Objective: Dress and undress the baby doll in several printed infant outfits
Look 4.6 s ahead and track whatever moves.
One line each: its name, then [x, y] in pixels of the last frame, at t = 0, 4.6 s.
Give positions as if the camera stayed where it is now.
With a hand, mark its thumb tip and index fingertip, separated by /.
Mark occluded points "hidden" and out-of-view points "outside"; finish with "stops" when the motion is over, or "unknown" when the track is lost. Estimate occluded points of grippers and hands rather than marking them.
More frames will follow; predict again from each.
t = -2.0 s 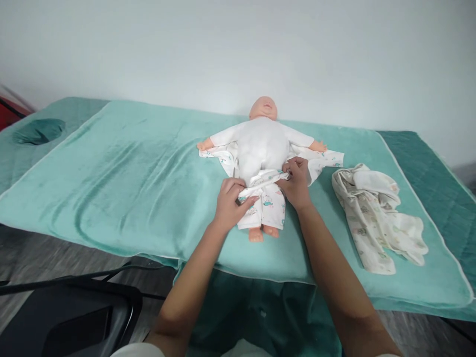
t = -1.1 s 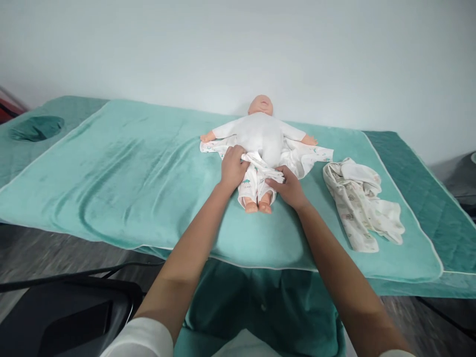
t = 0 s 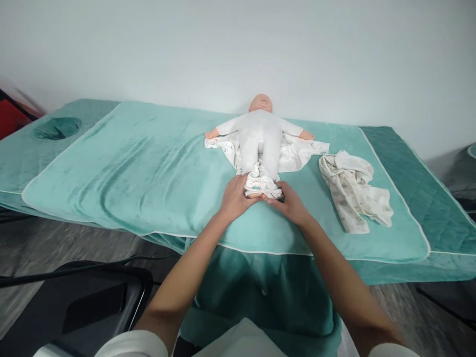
baby doll: [260, 133] [165, 123]
white baby pants with teal print: [262, 183] [216, 191]
left hand: [261, 198]/[252, 176] [147, 128]/[156, 139]
right hand: [265, 199]/[269, 189] [196, 106]/[206, 111]

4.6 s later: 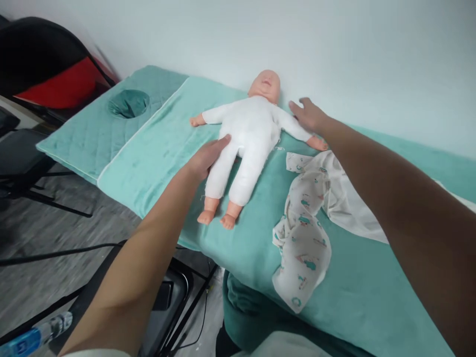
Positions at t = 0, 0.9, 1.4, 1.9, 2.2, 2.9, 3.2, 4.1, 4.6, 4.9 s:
baby doll: [249, 127] [256, 134] stops
white baby pants with teal print: [303, 248] outside hidden [295, 356] [185, 274] [123, 314] [126, 315] outside stops
white baby shirt with teal print: [350, 198] outside outside outside [192, 301] [122, 323] [126, 321] outside stops
left hand: [230, 134]/[232, 144] outside unknown
right hand: [291, 103]/[295, 109] outside outside outside/[269, 292] [243, 331]/[216, 285] [391, 293]/[377, 269] [407, 303]/[391, 283] outside outside outside

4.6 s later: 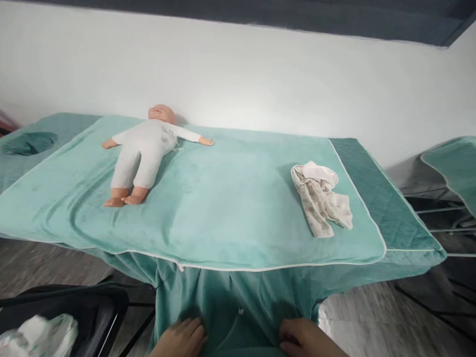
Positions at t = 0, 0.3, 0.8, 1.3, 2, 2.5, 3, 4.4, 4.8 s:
cream printed baby shirt: [318, 188] [318, 188] [308, 184] [255, 185] [255, 186] [248, 191] [240, 193] [248, 197] [249, 190]
cream printed baby pants: [332, 207] [332, 207] [335, 206] [271, 198] [268, 199] [263, 192] [282, 176] [273, 182] [328, 183]
left hand: [198, 338]/[202, 343] [249, 253]/[251, 255] [267, 182]/[266, 182] [249, 179]/[242, 172] [244, 177]/[246, 175] [238, 171]/[238, 170] [223, 170]/[223, 173] [251, 179]/[255, 179] [228, 170]/[238, 167]
right hand: [288, 352]/[284, 353] [298, 244]/[292, 232] [299, 185]/[301, 183] [261, 172]/[263, 171] [262, 181]/[261, 184] [254, 189]/[257, 182] [301, 168]/[285, 165] [263, 182]/[268, 172] [340, 168]/[338, 166]

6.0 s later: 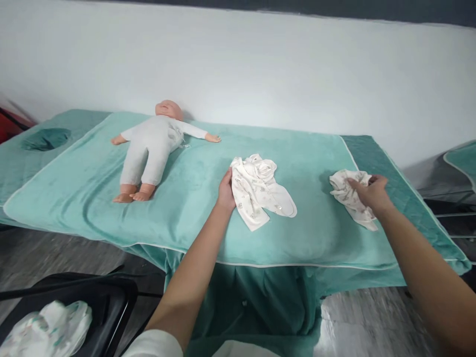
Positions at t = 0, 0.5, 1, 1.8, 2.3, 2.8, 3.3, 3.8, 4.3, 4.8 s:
cream printed baby shirt: [257, 189] [262, 190] [250, 187] [266, 179] [251, 188] [250, 178] [250, 165] stops
left hand: [232, 166]/[242, 166] [258, 164]/[259, 160] [230, 145]/[237, 135] unknown

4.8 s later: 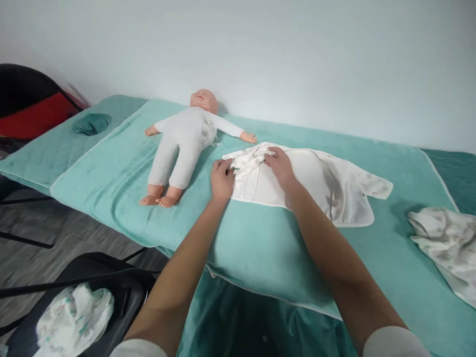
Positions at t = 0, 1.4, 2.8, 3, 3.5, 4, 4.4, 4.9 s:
baby doll: [186, 133] [186, 133] [189, 132] [190, 130] [277, 145] [302, 167] [306, 163] [318, 162]
cream printed baby shirt: [297, 180] [307, 184] [245, 163] [245, 163] [245, 163] [245, 163] [257, 177] [273, 181]
left hand: [229, 171]/[233, 160] [230, 188]/[226, 183] [171, 136]/[176, 144] [174, 133]/[184, 143] [267, 147]/[269, 148] [283, 164]/[282, 179] [271, 167]/[275, 167] [250, 156]/[252, 158]
right hand: [264, 154]/[266, 147] [284, 150]/[282, 139] [208, 110]/[222, 105] [195, 105]/[200, 105] [288, 101]/[304, 99] [311, 132]/[323, 122] [253, 155]/[256, 148] [260, 156]/[263, 154]

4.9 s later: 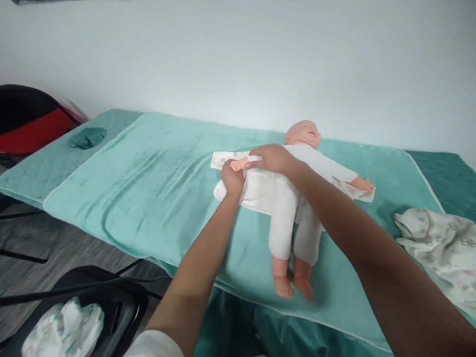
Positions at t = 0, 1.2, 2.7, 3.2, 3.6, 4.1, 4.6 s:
baby doll: [303, 169] [299, 178] [281, 172] [276, 165] [270, 166] [273, 183] [273, 183]
cream printed baby shirt: [262, 188] [268, 189] [316, 195] [315, 197] [332, 184] [320, 178] [291, 175]
left hand: [239, 165]/[241, 166] [244, 165]/[244, 163] [317, 160]/[320, 155] [316, 160]/[325, 158] [308, 162]/[310, 164] [313, 143]/[312, 143] [293, 154]/[297, 148]
right hand: [247, 165]/[251, 162] [324, 159]/[329, 151] [347, 166]/[348, 163] [330, 179]/[337, 184] [373, 160]/[353, 166] [313, 174]/[307, 158] [298, 184]/[292, 174]

